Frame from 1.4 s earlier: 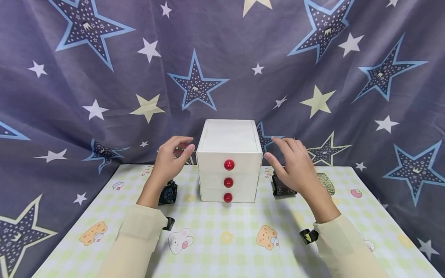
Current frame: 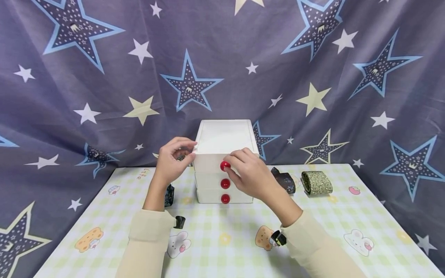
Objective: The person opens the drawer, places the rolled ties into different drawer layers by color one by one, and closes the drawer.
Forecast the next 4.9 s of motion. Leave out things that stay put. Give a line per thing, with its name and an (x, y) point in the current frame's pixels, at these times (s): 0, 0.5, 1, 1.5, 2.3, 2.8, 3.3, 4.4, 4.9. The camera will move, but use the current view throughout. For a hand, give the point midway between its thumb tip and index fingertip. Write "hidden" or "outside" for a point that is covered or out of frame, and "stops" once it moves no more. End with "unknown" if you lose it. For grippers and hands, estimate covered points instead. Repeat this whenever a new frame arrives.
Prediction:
right hand: (220, 165) (217, 166) (216, 169) (215, 169) (214, 168) (214, 168) (213, 171) (213, 175) (214, 176)

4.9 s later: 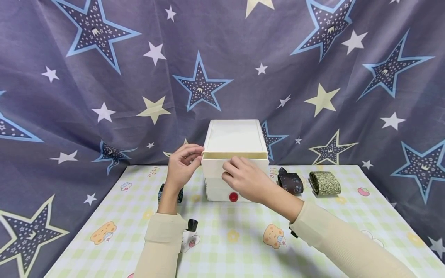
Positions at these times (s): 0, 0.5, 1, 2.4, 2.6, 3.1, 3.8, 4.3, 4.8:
white top drawer with red knob: (235, 164) (235, 165) (235, 167) (235, 170) (235, 170) (235, 171) (235, 173) (235, 175) (236, 178)
right hand: (224, 174) (225, 176) (224, 180) (224, 188) (223, 187) (222, 189) (222, 193) (223, 197) (224, 201)

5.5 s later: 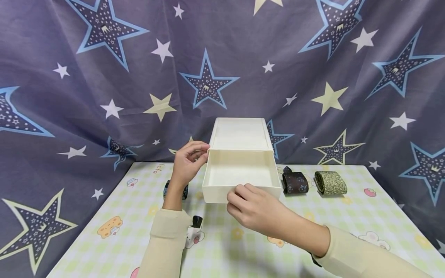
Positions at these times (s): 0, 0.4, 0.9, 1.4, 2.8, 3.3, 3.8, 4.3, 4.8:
right hand: (227, 203) (227, 207) (228, 210) (228, 214) (260, 183) (294, 161) (315, 164) (319, 174) (320, 180)

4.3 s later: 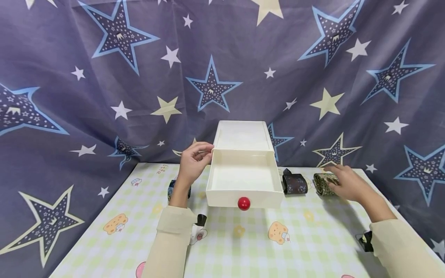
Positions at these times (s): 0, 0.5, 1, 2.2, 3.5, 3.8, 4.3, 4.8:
green patterned rolled tie: (327, 184) (325, 184) (323, 184) (322, 180) (329, 157) (325, 149) (315, 139) (303, 134)
right hand: (318, 175) (319, 181) (316, 184) (312, 179) (320, 158) (318, 150) (307, 140) (293, 135)

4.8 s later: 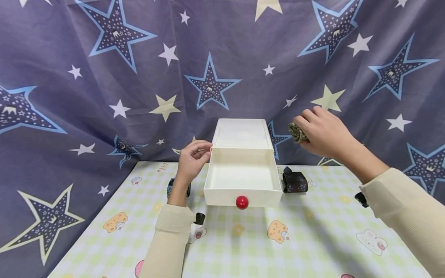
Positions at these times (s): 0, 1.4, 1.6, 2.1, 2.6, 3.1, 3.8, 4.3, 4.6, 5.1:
green patterned rolled tie: (300, 133) (255, 151) (250, 155) (242, 164) (241, 168) (240, 168) (245, 172) stops
right hand: (292, 133) (252, 151) (246, 155) (240, 162) (236, 167) (234, 165) (233, 172) (234, 173) (235, 172) (231, 175)

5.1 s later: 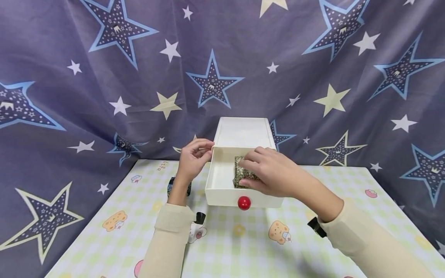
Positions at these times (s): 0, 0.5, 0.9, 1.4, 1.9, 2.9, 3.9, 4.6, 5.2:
right hand: (234, 175) (229, 186) (229, 200) (229, 206) (232, 207) (232, 202) (232, 197) (234, 191) (234, 189)

